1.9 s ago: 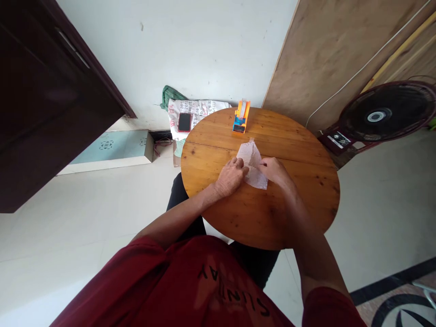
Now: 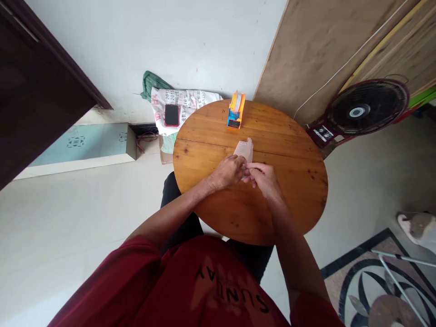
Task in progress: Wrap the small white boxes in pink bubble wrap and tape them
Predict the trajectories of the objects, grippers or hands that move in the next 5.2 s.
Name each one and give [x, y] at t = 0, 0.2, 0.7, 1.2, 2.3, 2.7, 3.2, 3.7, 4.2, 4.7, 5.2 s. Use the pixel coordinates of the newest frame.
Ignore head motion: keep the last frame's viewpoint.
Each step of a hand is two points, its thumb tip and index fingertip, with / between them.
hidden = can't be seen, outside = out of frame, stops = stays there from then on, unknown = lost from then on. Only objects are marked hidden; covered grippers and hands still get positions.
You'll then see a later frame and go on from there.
pink bubble wrap sheet: [245, 157] [244, 157] [244, 154] [244, 158] [244, 156] [244, 157] [244, 154] [243, 154] [244, 154] [244, 160] [246, 169]
left hand: [240, 170]/[245, 166] [237, 173]/[244, 158] [243, 168]/[244, 159] [240, 169]/[244, 160] [241, 170]/[247, 166] [242, 169]/[247, 167] [242, 169]/[246, 167] [243, 169]/[242, 171] [243, 169]/[246, 169] [240, 170]/[231, 150] [237, 169]/[239, 162]
right hand: [248, 170]/[243, 167] [243, 171]/[238, 167] [240, 172]/[240, 171] [254, 159]/[246, 152] [245, 155]/[241, 155] [250, 149]/[253, 155] [247, 144]/[250, 148] [247, 145]/[249, 147] [251, 145]/[252, 146] [252, 155]/[255, 157] [253, 168]/[254, 169]

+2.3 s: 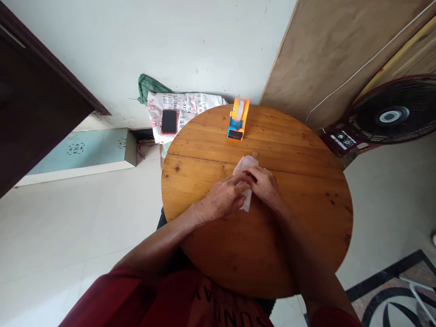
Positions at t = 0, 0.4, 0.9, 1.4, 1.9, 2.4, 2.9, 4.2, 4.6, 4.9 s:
pink bubble wrap sheet: [245, 177] [245, 177] [245, 174] [244, 174] [245, 177] [244, 185] [247, 197] [236, 208] [242, 205] [245, 198]
left hand: [241, 196]/[249, 191] [242, 195]/[248, 191] [241, 196]/[247, 191] [243, 195]/[243, 196] [243, 195]/[247, 194] [239, 194]/[229, 169] [236, 194]/[239, 184] [225, 204]/[243, 195] [238, 206]/[239, 199] [247, 196]/[239, 198]
right hand: [246, 175]/[242, 174] [254, 166]/[257, 173] [250, 162]/[253, 165] [250, 162]/[253, 164] [253, 169]/[255, 168] [254, 184]/[258, 184] [254, 202]/[257, 201] [246, 213]/[237, 209] [249, 212]/[245, 201] [246, 212]/[248, 189]

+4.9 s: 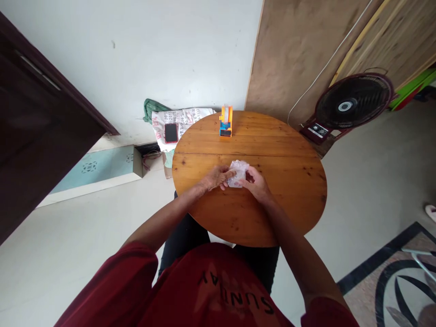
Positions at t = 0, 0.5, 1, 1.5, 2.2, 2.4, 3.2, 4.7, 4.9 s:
left hand: [239, 172]/[234, 176] [233, 171]/[232, 168] [234, 171]/[235, 168] [235, 171]/[237, 167] [238, 171]/[238, 164] [237, 172]/[238, 162] [235, 175]/[238, 167] [240, 175]/[239, 169] [239, 175]/[237, 163]
right hand: [239, 180]/[239, 167] [239, 175]/[241, 166] [241, 174]/[248, 164] [241, 174]/[242, 167] [238, 178]/[236, 167] [238, 179]/[236, 169] [239, 178]/[236, 171] [247, 162]/[246, 165] [247, 163]/[245, 166]

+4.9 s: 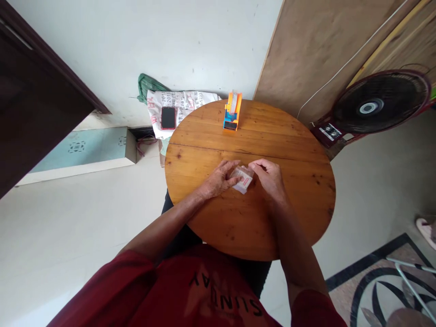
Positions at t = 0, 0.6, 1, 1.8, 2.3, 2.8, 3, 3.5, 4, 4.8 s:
left hand: [242, 179]/[241, 163] [243, 178]/[242, 163] [243, 177]/[242, 165] [231, 186]/[230, 170] [233, 189]/[238, 177] [239, 173]/[239, 161] [237, 174]/[241, 164] [234, 179]/[238, 169] [233, 180]/[233, 163] [231, 175]/[228, 163]
right hand: [253, 165]/[249, 168] [251, 174]/[244, 178] [245, 184]/[239, 183] [248, 186]/[245, 160] [241, 185]/[249, 159] [246, 184]/[255, 164] [246, 183]/[251, 167] [249, 186]/[251, 173] [246, 187]/[253, 166] [246, 185]/[251, 167]

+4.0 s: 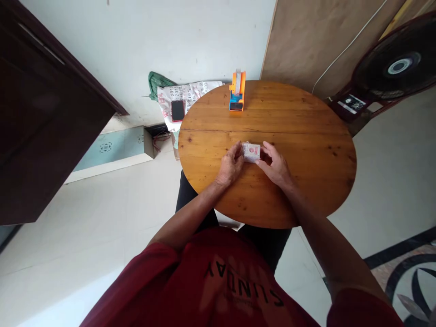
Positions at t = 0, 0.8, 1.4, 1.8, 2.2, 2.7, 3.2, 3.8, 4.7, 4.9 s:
left hand: [243, 157]/[242, 141] [240, 151]/[237, 141] [247, 154]/[242, 143] [248, 156]/[242, 138] [248, 160]/[246, 139] [252, 153]/[245, 139] [248, 150]/[246, 139] [241, 144]/[240, 135] [244, 153]/[243, 139] [247, 153]/[245, 139]
right hand: [256, 162]/[261, 142] [256, 160]/[260, 142] [257, 161]/[261, 143] [253, 161]/[255, 134] [250, 159]/[251, 134] [254, 160]/[254, 136] [259, 147]/[256, 135] [269, 143]/[261, 134] [258, 155]/[257, 139] [255, 153]/[254, 145]

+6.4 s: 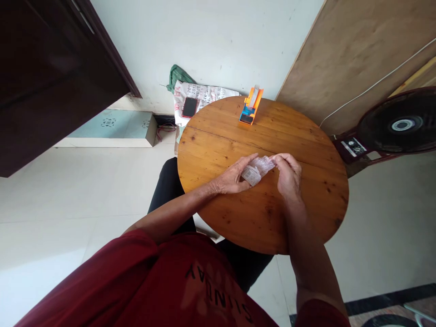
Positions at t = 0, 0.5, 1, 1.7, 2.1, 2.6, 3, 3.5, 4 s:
pink bubble wrap sheet: [258, 170] [254, 173] [249, 173] [245, 172] [254, 168] [255, 170] [256, 170] [251, 161] [251, 166]
small white box with red print: [251, 176] [246, 183] [239, 185] [240, 181] [240, 178] [241, 178] [241, 178] [244, 172] [243, 177]
left hand: [251, 186]/[259, 155] [250, 169]/[252, 167] [248, 159]/[251, 167] [245, 171]/[253, 156] [240, 165]/[247, 153] [249, 160]/[241, 157] [252, 165]/[250, 159] [232, 144]/[230, 147] [231, 172]/[243, 163]
right hand: [277, 157]/[273, 161] [279, 154]/[276, 158] [274, 148]/[273, 150] [250, 151]/[259, 161] [277, 161]/[277, 164] [279, 165]/[279, 167] [280, 164]/[279, 166] [282, 162]/[279, 167] [279, 163]/[274, 165]

